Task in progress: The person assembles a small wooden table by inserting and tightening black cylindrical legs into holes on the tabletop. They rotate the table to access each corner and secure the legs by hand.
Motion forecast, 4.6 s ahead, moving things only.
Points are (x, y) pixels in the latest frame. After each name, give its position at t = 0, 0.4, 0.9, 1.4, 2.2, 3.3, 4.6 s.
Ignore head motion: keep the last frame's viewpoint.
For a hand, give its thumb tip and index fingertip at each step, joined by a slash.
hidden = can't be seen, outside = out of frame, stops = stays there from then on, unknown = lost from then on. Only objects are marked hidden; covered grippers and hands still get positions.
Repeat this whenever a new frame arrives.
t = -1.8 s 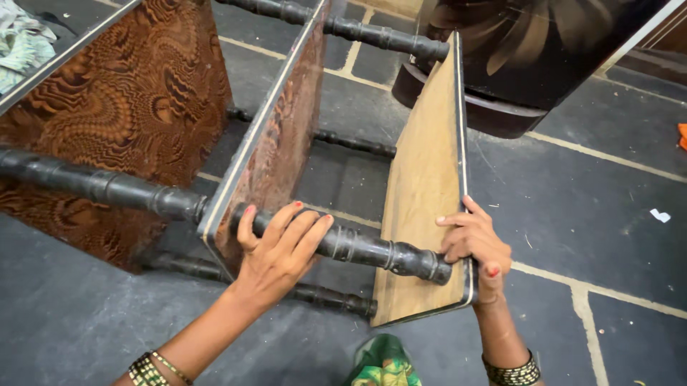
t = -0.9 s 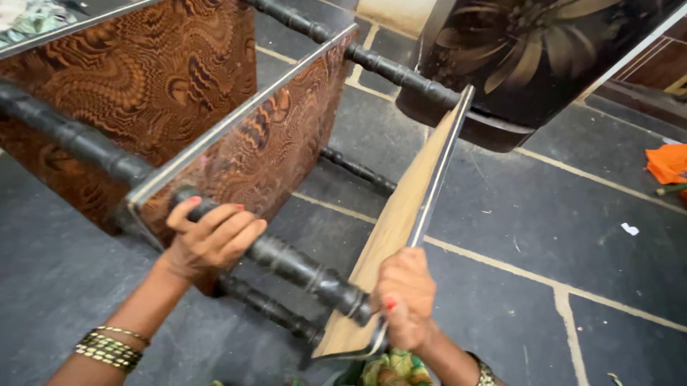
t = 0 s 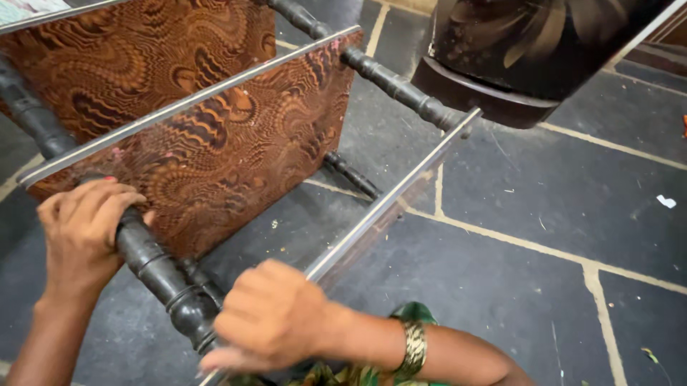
three-tier wooden table with black legs: (220, 166) (210, 158) (220, 159) (235, 144) (266, 120) (235, 113) (264, 66)
left hand: (148, 219)/(137, 199) (176, 335)/(192, 305) (300, 270)/(304, 259) (214, 257)/(213, 251) (148, 225)/(143, 236) (301, 217)/(285, 223) (184, 151)/(172, 165)
right hand: (217, 353)/(254, 329) (395, 129)/(390, 143) (461, 100)/(452, 127) (461, 103)/(451, 125) (424, 130)/(440, 145) (387, 121)/(367, 112) (363, 109)/(351, 105)

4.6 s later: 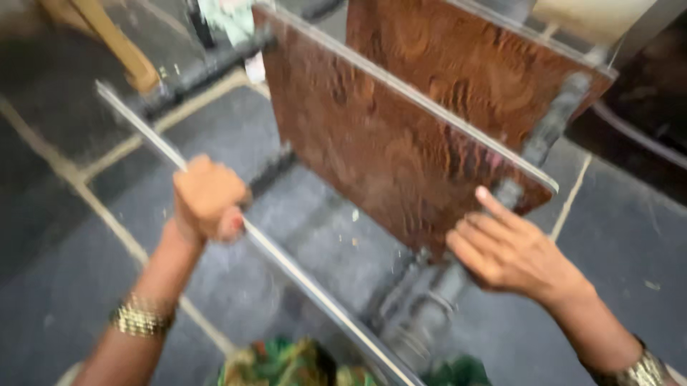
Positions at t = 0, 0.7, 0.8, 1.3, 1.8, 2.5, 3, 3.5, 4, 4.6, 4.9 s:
three-tier wooden table with black legs: (381, 150) (388, 155) (387, 159) (393, 148) (391, 151) (399, 147) (377, 138) (377, 130) (355, 133) (348, 148) (348, 152)
left hand: (245, 205)/(237, 201) (186, 138)/(204, 126) (181, 130)/(206, 113) (259, 318)/(252, 294) (259, 328)/(253, 302) (262, 331)/(252, 304) (266, 332)/(257, 307) (269, 337)/(247, 321) (270, 337)/(247, 326) (238, 345)/(224, 330) (216, 339)/(194, 321)
right hand: (467, 246)/(455, 234) (401, 291)/(387, 261) (401, 287)/(385, 255) (322, 295)/(313, 277) (324, 303)/(318, 287) (338, 305)/(325, 281) (308, 285)/(303, 275) (323, 306)/(317, 288) (309, 280)/(302, 269) (309, 310)/(304, 297) (261, 297)/(264, 295)

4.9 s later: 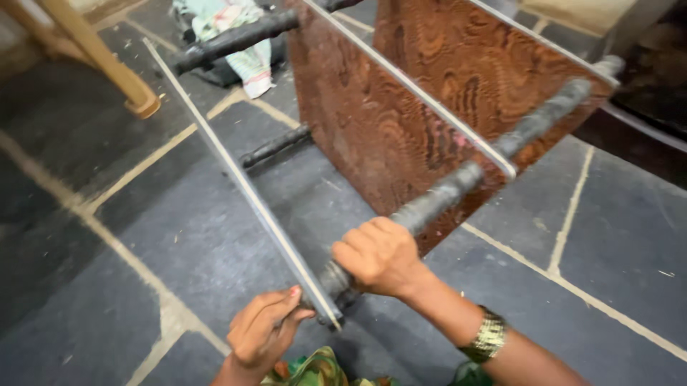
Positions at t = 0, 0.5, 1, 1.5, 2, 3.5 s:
three-tier wooden table with black legs: (386, 123) (401, 134) (415, 159) (438, 153) (436, 153) (394, 162)
left hand: (314, 306)/(296, 293) (325, 334)/(270, 265) (326, 303)/(252, 239) (307, 297)/(250, 223) (319, 277)/(270, 203) (304, 292)/(305, 285)
right hand: (345, 259)/(349, 255) (393, 237)/(393, 216) (433, 193)/(434, 182) (440, 203)/(438, 191) (455, 216)/(450, 194) (362, 280)/(344, 254)

